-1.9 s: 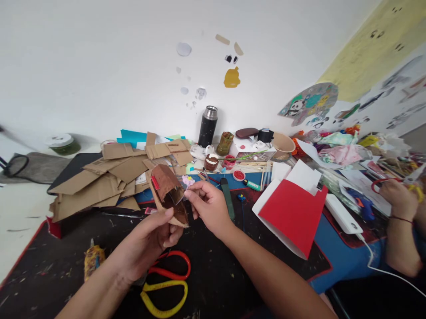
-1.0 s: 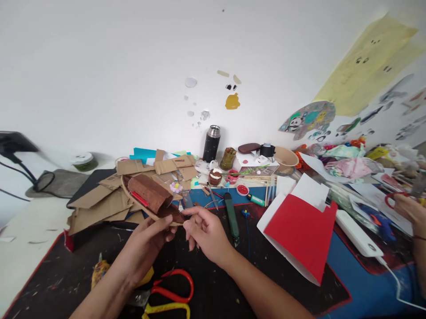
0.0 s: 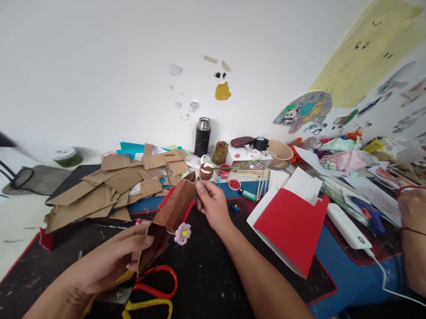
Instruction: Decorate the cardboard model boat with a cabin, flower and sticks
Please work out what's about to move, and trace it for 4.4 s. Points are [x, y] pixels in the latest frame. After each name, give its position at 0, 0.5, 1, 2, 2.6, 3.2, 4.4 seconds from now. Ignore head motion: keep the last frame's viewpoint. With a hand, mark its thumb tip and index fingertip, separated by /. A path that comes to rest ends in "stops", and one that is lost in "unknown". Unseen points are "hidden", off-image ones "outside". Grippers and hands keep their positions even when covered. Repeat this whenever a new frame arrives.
brown cardboard model boat with cabin and flower: [170, 217] [168, 206] [171, 209] [170, 198] [172, 200] [172, 199] [137, 190]
right hand: [196, 180]/[189, 189] [196, 185]/[195, 191] [196, 187]/[196, 195] [171, 211]/[175, 214] [172, 210]/[176, 214] [173, 210]/[179, 217] [162, 219]/[161, 211]

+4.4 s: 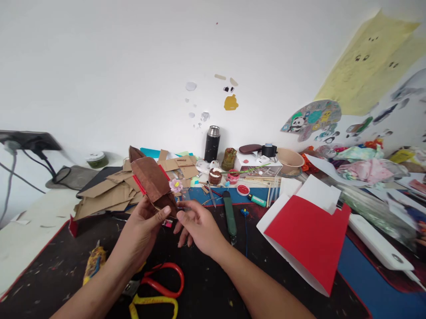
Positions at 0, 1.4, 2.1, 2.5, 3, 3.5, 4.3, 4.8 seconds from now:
brown cardboard model boat with cabin and flower: [153, 183] [159, 189] [169, 192] [175, 191] [178, 191] [177, 191] [177, 192] [177, 186]
left hand: [174, 205]/[166, 192] [124, 173]/[132, 170] [138, 183]/[146, 184] [145, 187]/[154, 192] [149, 189]/[157, 191] [151, 190]/[157, 191] [150, 189]/[156, 192] [147, 187]/[154, 189]
right hand: [173, 211]/[172, 208] [190, 200]/[192, 212] [204, 187]/[204, 201] [208, 183]/[209, 198] [210, 181]/[209, 197] [209, 181]/[207, 197] [209, 181]/[209, 198] [207, 185]/[202, 196]

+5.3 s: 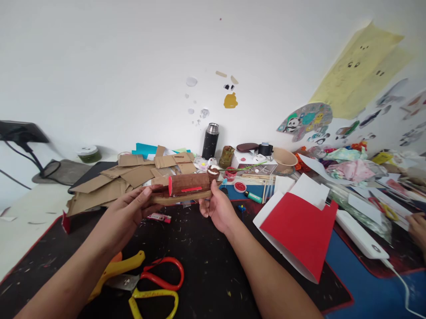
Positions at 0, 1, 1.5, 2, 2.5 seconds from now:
brown cardboard model boat with cabin and flower: [185, 188] [189, 189] [185, 189] [185, 189] [155, 178]
left hand: [156, 187]/[163, 186] [163, 193]/[166, 193] [158, 189]/[164, 191] [159, 190]/[161, 191] [133, 181]/[133, 182]

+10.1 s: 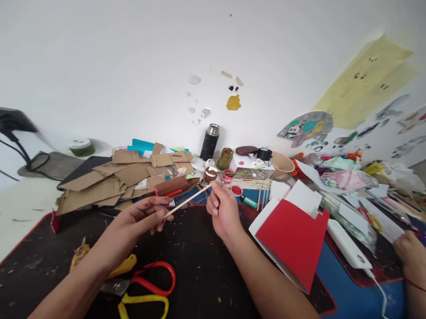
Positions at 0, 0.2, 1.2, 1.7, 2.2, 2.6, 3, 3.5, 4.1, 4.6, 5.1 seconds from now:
thin wooden stick: [188, 200] [192, 207] [156, 203] [155, 202] [162, 198] [190, 179] stops
left hand: [169, 209]/[172, 204] [178, 216]/[179, 215] [162, 200]/[156, 205] [162, 199]/[155, 204] [168, 193]/[164, 197] [160, 192]/[156, 184] [165, 187]/[162, 185] [166, 190]/[164, 184] [171, 196]/[166, 188] [170, 195]/[164, 187] [171, 194]/[164, 185]
right hand: [210, 182]/[212, 188] [213, 185]/[214, 192] [195, 200]/[192, 211] [190, 204]/[188, 220] [182, 214]/[182, 222] [200, 197]/[196, 207] stops

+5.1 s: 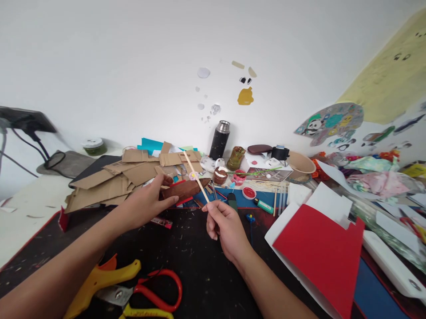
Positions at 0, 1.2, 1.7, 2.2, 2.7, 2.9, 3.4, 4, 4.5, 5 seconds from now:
thin wooden stick: [198, 179] [188, 166] [183, 168] [182, 170] [198, 166] [200, 168] [212, 169] [216, 161] [213, 162] [208, 162]
left hand: [179, 195]/[172, 185] [179, 187]/[172, 179] [179, 185]/[171, 177] [178, 184]/[170, 176] [177, 185]/[170, 174] [172, 180]/[164, 169] [175, 187]/[169, 175] [190, 186]/[183, 171] [192, 187]/[186, 173] [190, 187]/[187, 172]
right hand: [207, 201]/[203, 212] [195, 183]/[189, 183] [192, 185]/[186, 182] [190, 186]/[185, 182] [207, 184]/[198, 184] [210, 185]/[201, 183] [220, 181]/[210, 182] [224, 178]/[213, 180] [223, 179]/[211, 181] [218, 181]/[208, 180]

